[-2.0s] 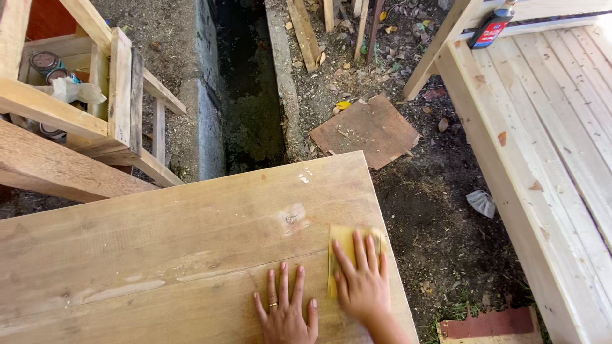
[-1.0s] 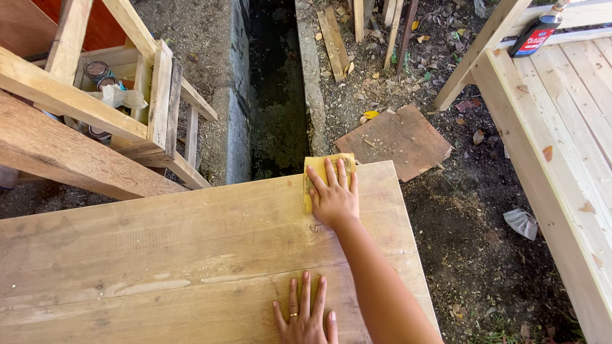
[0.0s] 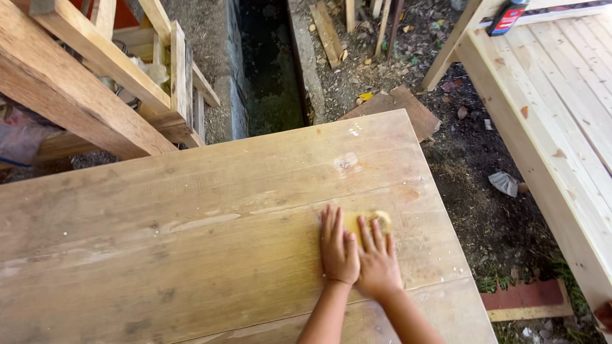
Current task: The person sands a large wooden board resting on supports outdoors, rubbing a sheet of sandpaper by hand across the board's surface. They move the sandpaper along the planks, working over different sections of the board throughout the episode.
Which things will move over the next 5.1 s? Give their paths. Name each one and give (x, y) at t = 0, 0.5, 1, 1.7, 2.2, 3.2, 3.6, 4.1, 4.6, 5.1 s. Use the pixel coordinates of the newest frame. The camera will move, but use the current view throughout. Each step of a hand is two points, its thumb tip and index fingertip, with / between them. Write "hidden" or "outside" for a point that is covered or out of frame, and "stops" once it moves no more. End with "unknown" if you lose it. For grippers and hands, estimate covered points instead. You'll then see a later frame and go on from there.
yellow sandpaper sheet: (365, 240) (318, 282) (319, 224) (304, 246) (306, 267) (295, 272) (221, 309) outside outside outside
left hand: (352, 231)/(340, 207) (341, 285)/(320, 255) (337, 224)/(323, 196) (323, 245)/(311, 218) (336, 279)/(334, 251) (319, 261)/(306, 232) (243, 290)/(225, 266) outside/(84, 335) (3, 333)/outside (64, 328)/(38, 322)
right hand: (349, 257)/(349, 224) (363, 267)/(372, 245) (361, 271)/(374, 251) (358, 275)/(372, 256) (357, 277)/(372, 258) (370, 262)/(383, 243) (353, 246)/(362, 228) (148, 325)/(142, 300) (154, 324)/(155, 293) (152, 322)/(150, 295)

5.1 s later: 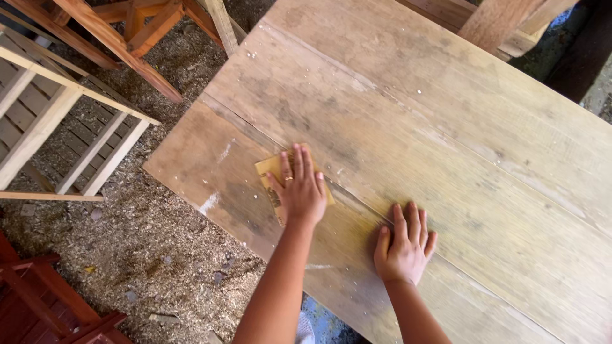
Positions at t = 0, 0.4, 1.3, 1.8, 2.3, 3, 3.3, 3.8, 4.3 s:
yellow sandpaper sheet: (294, 185) (392, 282) (363, 219) (354, 231) (352, 210) (361, 212) (365, 213) (351, 197) (357, 214)
left hand: (319, 168)/(302, 145) (422, 290)/(417, 255) (393, 218)/(385, 187) (379, 249)/(361, 219) (377, 223)/(364, 195) (390, 233)/(377, 200) (397, 239)/(383, 207) (376, 221)/(364, 192) (373, 232)/(368, 204)
right hand: (384, 228)/(396, 205) (446, 243)/(455, 221) (433, 257)/(444, 230) stops

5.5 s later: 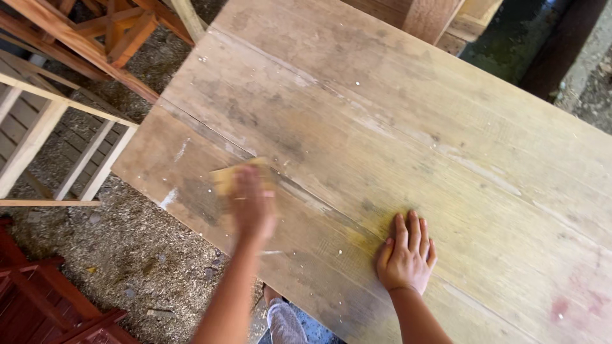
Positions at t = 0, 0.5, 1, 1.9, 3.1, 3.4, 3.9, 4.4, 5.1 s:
yellow sandpaper sheet: (246, 195) (348, 275) (284, 230) (373, 257) (389, 239) (374, 295) (383, 225) (373, 272) (364, 302)
left hand: (268, 189)/(251, 166) (374, 288)/(365, 256) (305, 229)/(294, 203) (311, 241)/(297, 215) (313, 241)/(303, 216) (313, 241)/(304, 216) (287, 244)/(290, 218) (274, 243)/(282, 216) (278, 242)/(286, 215)
right hand: (390, 239)/(400, 215) (392, 231)/(402, 206) (442, 279)/(451, 258) (344, 268)/(356, 237) (365, 251)/(375, 223) (350, 307)/(362, 277) (357, 228)/(374, 206) (344, 269)/(366, 251) (335, 292)/(362, 277)

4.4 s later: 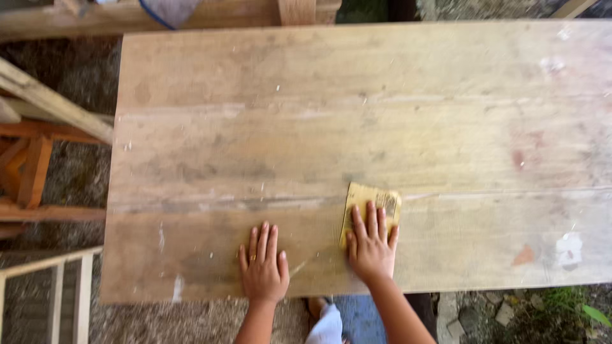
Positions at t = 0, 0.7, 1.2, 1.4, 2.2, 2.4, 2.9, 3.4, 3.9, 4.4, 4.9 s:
yellow sandpaper sheet: (370, 218) (379, 244) (361, 258) (361, 227) (342, 249) (344, 217) (349, 216) (338, 213) (349, 231) (329, 238) (348, 243)
right hand: (348, 232)/(356, 206) (354, 254)/(366, 227) (334, 268)/(345, 240) (334, 238)/(343, 212) (316, 262)/(325, 235) (319, 229)/(329, 205) (320, 227)/(331, 203) (313, 223)/(322, 199) (325, 246)/(335, 220) (308, 257)/(313, 230) (320, 253)/(332, 228)

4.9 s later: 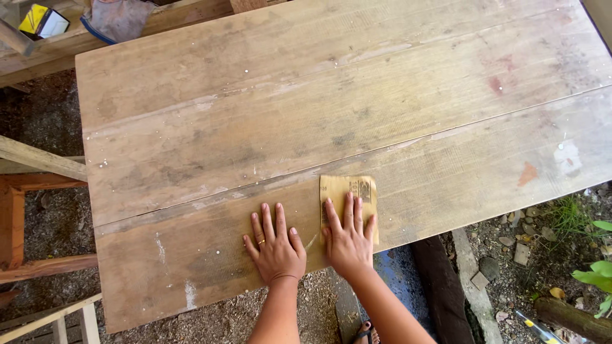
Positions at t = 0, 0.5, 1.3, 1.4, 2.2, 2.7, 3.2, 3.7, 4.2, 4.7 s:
yellow sandpaper sheet: (349, 209) (353, 216) (360, 159) (367, 186) (384, 217) (386, 206) (403, 176) (416, 152) (452, 197) (450, 207)
left hand: (292, 229)/(276, 203) (292, 230)/(277, 204) (290, 228)/(274, 203) (290, 228)/(275, 203) (289, 230)/(274, 204) (288, 225)/(271, 204) (325, 220)/(308, 192) (324, 224)/(308, 195) (322, 223)/(307, 196) (320, 226)/(305, 198)
right hand: (325, 227)/(330, 198) (331, 235)/(332, 207) (338, 175)/(342, 153) (343, 202)/(348, 177) (363, 234)/(365, 207) (362, 224)/(366, 198) (378, 192)/(385, 169) (389, 167)/(397, 146) (424, 211)/(431, 188) (429, 223)/(430, 201)

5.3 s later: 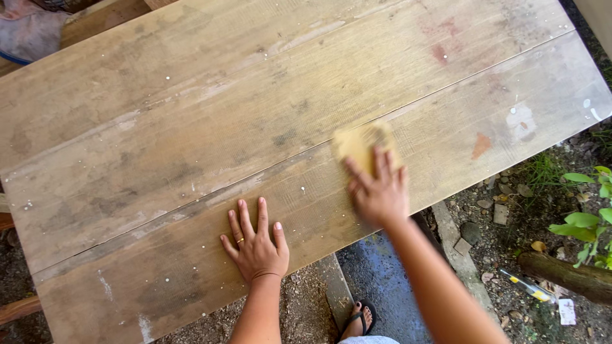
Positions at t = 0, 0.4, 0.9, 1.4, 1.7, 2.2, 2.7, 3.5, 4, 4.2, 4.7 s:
yellow sandpaper sheet: (368, 159) (305, 220) (307, 194) (296, 173) (323, 225) (330, 229) (314, 218) (317, 158) (333, 153) (340, 177) (385, 145)
right hand: (350, 179)/(348, 157) (299, 246)/(286, 223) (295, 227)/(284, 205) (281, 192)/(281, 161) (306, 242)/(303, 209) (315, 249)/(310, 217) (298, 237)/(294, 206) (299, 173)/(299, 147) (314, 167)/(315, 143) (322, 192)/(323, 167) (359, 147)/(368, 118)

